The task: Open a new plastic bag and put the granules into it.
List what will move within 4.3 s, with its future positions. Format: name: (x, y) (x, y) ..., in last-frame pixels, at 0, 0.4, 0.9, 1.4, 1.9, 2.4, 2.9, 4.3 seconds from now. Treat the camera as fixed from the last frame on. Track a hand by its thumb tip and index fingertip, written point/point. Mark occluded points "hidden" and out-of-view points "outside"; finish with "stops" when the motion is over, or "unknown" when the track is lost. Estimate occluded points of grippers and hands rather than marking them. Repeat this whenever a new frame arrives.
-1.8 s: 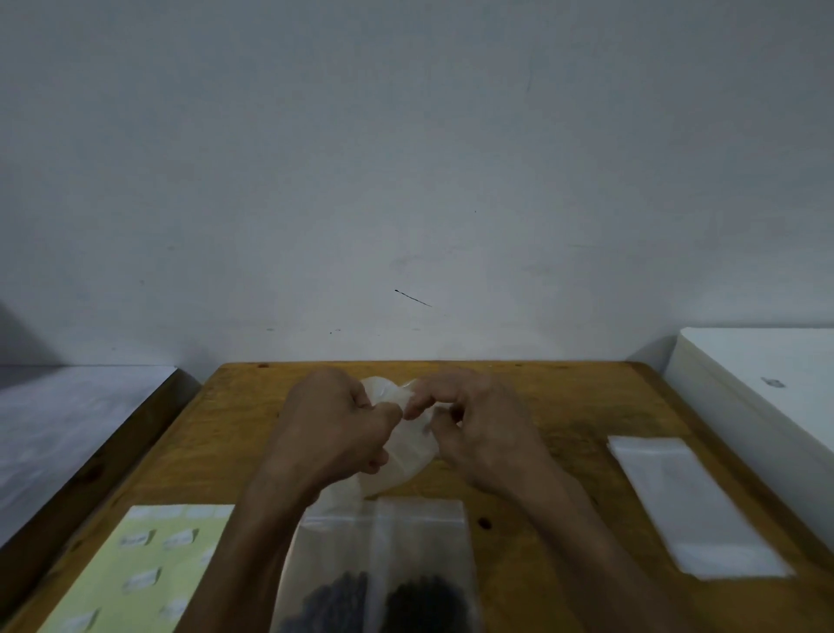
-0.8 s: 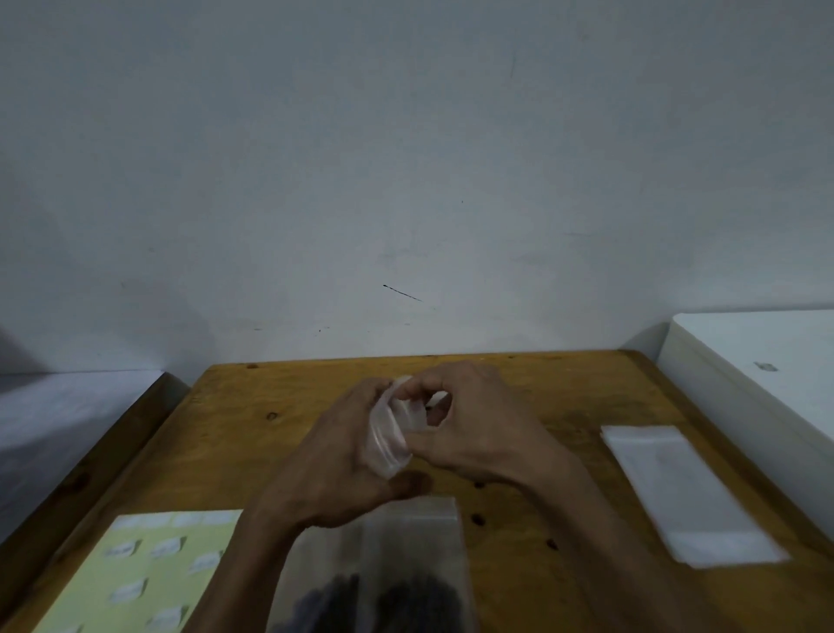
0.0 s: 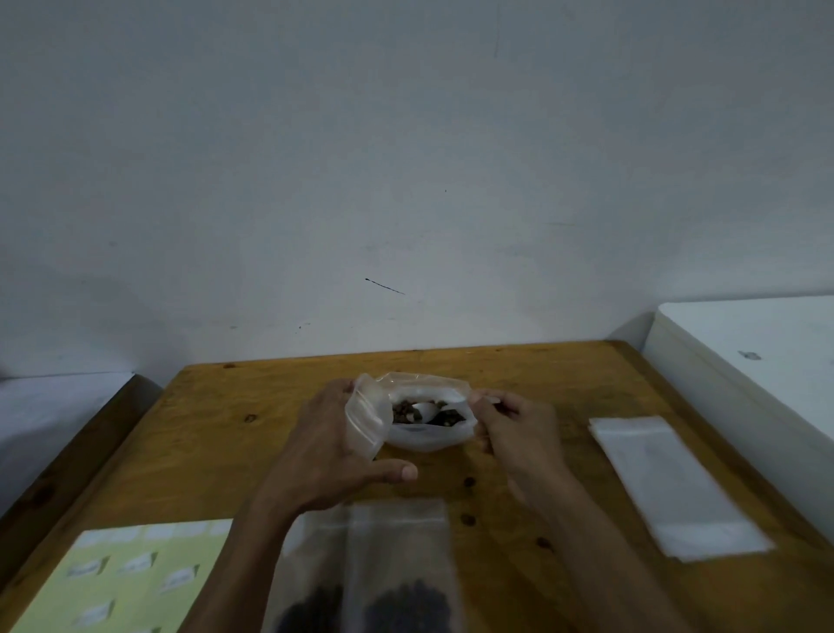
translucent zip pouch: (364, 424) (374, 431) (376, 433) (374, 434) (374, 433) (378, 433) (378, 433) (364, 424)
metal spoon: (459, 406) (469, 410) (472, 409) (438, 386) (461, 422) (451, 391) (467, 417) (470, 412)
left hand: (415, 472)/(364, 378) (418, 475)/(387, 414) (424, 479)/(384, 402) (425, 468)/(382, 405) (424, 474)/(380, 402) (427, 470)/(379, 402) (425, 473)/(379, 404) (421, 463)/(369, 380)
right hand: (472, 396)/(468, 394) (481, 404)/(470, 402) (516, 399)/(500, 399) (475, 369)/(458, 371) (497, 412)/(479, 409) (491, 369)/(472, 378) (489, 409)/(475, 412) (499, 392)/(487, 400)

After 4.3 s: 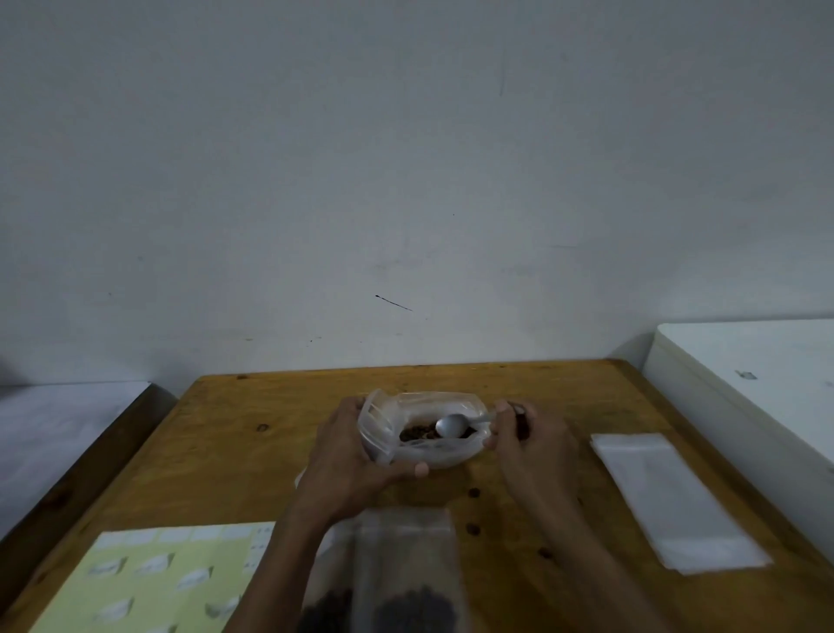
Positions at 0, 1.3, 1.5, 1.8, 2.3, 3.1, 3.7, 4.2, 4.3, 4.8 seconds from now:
translucent zip pouch: (374, 433) (383, 469) (384, 469) (369, 481) (315, 570) (322, 589) stops
translucent zip pouch: (674, 501) (674, 501) (674, 501) (674, 501) (674, 501) (674, 501) (674, 501) (669, 491) (686, 482) (559, 472)
metal spoon: (476, 423) hidden hidden hidden (487, 441) (487, 441) (487, 441) (487, 441) (487, 441) hidden
left hand: (429, 471)/(379, 392) (368, 413)/(380, 411) (369, 422)/(381, 425) (348, 426)/(359, 432) (289, 460)/(293, 488) (339, 462)/(321, 450) (646, 473)/(621, 452) (647, 490)/(610, 430) (661, 473)/(600, 411) (528, 397)/(531, 419)
right hand: (503, 404)/(492, 412) (393, 420)/(392, 415) (390, 421)/(387, 422) (398, 429)/(392, 430) (370, 475)/(373, 473) (377, 475)/(387, 455) (655, 468)/(700, 477) (678, 472)/(701, 470) (700, 456)/(716, 463) (592, 407)/(590, 395)

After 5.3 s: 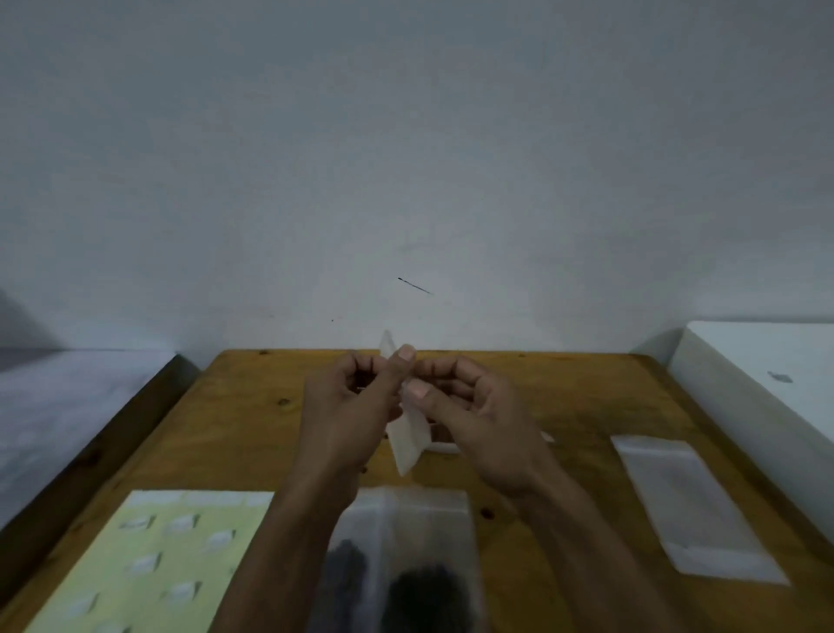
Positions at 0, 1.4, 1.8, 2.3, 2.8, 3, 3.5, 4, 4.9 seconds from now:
translucent zip pouch: (405, 411) (410, 398) (413, 385) (410, 424) (404, 419) (401, 420) (378, 419) (408, 432) (407, 432)
metal spoon: (499, 426) (499, 426) (499, 426) (499, 426) (499, 426) (499, 426) (499, 426) (479, 412) (478, 416)
left hand: (408, 346)/(406, 376) (419, 358)/(419, 399) (412, 371)/(419, 410) (396, 397)/(383, 417) (439, 489)/(419, 356) (442, 491)/(439, 374) (412, 457)/(395, 385) (440, 476)/(414, 396) (438, 471)/(408, 396)
right hand: (410, 385)/(405, 375) (421, 375)/(409, 391) (427, 377)/(433, 397) (441, 404)/(440, 385) (424, 419)/(410, 377) (411, 424)/(402, 384) (487, 403)/(504, 383) (505, 401)/(494, 413) (492, 409)/(500, 400)

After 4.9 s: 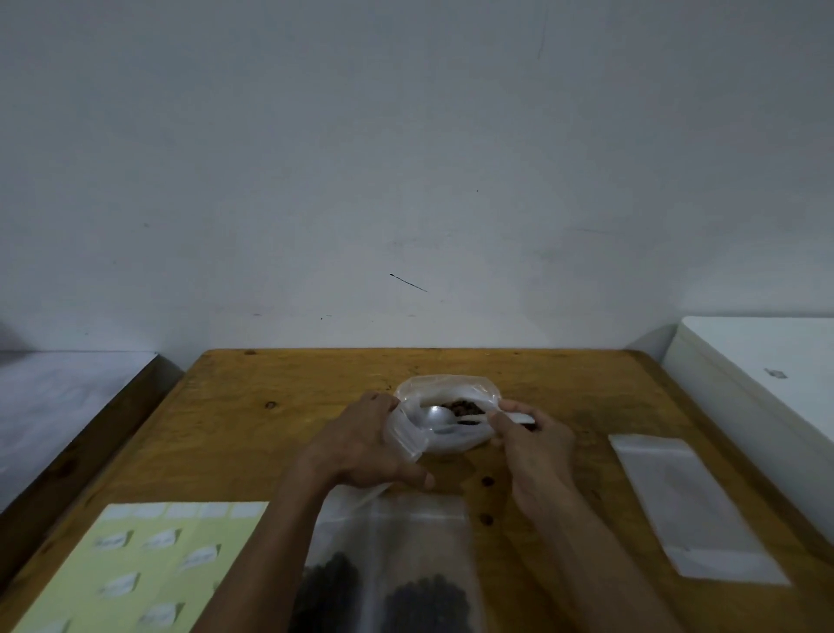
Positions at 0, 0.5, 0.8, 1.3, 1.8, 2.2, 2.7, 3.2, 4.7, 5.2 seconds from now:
metal spoon: (474, 418) hidden hidden hidden hidden (491, 433) (508, 411) (497, 406) (476, 399) (494, 427)
left hand: (434, 478)/(402, 398) (436, 477)/(407, 396) (434, 476)/(406, 398) (428, 477)/(406, 398) (439, 484)/(409, 402) (438, 480)/(406, 398) (440, 477)/(403, 399) (441, 474)/(402, 398) (432, 466)/(404, 400) (449, 469)/(417, 377)
right hand: (489, 411)/(496, 401) (479, 442)/(471, 422) (474, 466)/(465, 431) (477, 515)/(467, 460) (498, 414)/(487, 405) (501, 429)/(496, 422) (531, 408)/(520, 403) (529, 398)/(516, 395) (493, 391)/(475, 396) (503, 416)/(497, 413)

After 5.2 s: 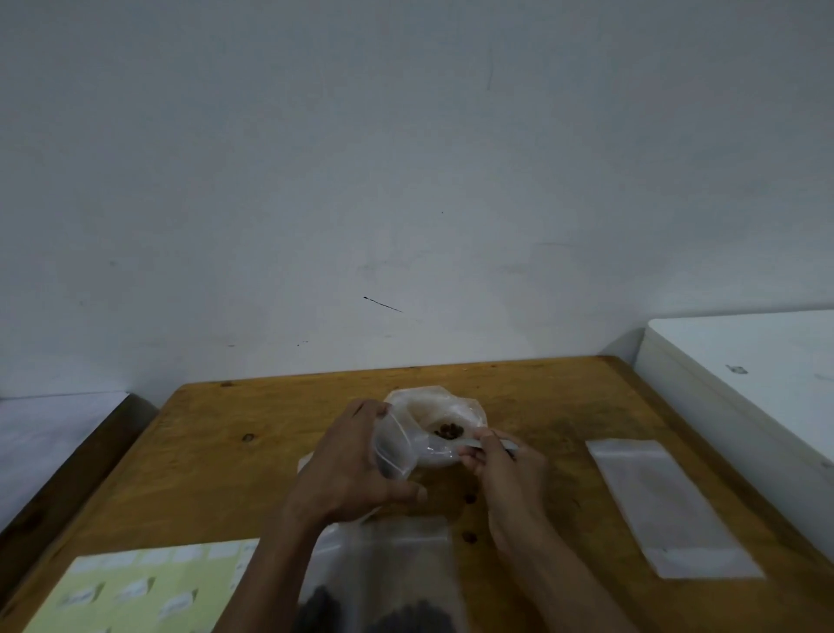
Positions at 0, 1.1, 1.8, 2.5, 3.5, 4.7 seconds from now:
translucent zip pouch: (390, 449) (383, 454) (350, 415) (378, 427) (396, 496) (398, 584)
metal spoon: (469, 444) (469, 408) (495, 455) stops
left hand: (427, 490)/(392, 399) (412, 489)/(378, 419) (401, 450)/(318, 360) (342, 385)/(351, 379) (339, 432)/(351, 450) (571, 446)/(557, 454)
right hand: (481, 432)/(474, 429) (487, 397)/(474, 394) (360, 385)/(357, 390) (387, 381)/(393, 385) (422, 425)/(420, 434) (617, 442)/(662, 444)

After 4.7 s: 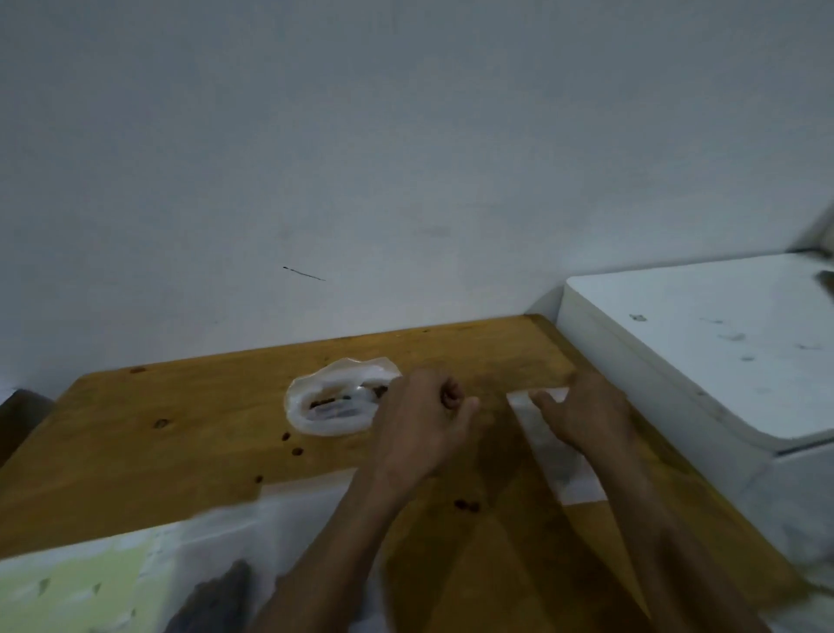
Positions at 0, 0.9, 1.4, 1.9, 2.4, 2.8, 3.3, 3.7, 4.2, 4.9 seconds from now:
translucent zip pouch: (560, 450) (473, 404) (259, 398) (262, 396) (300, 391) (299, 405) (300, 410) (298, 419) stops
metal spoon: (369, 397) hidden hidden hidden hidden hidden hidden hidden (381, 401) (362, 370)
open plastic bag of dark granules: (341, 398) (341, 398) (341, 398) (341, 398) (341, 398) (341, 398) (341, 398) (341, 398) (341, 398) (326, 385)
left hand: (481, 396)/(469, 405) (458, 332)/(459, 354) (263, 342)/(273, 378) (250, 367)/(267, 393) (282, 375)/(289, 412) (309, 360)/(277, 403) (335, 474)/(305, 354) (344, 457)/(308, 368) (334, 454)/(294, 383) (340, 448)/(301, 401)
right hand: (530, 390)/(571, 389) (501, 344)/(502, 327) (267, 392)/(277, 368) (281, 373)/(272, 381) (328, 365)/(333, 381) (316, 386)/(326, 368) (333, 393)/(312, 382) (305, 409)/(296, 377) (388, 420)/(398, 404) (391, 346)/(387, 366)

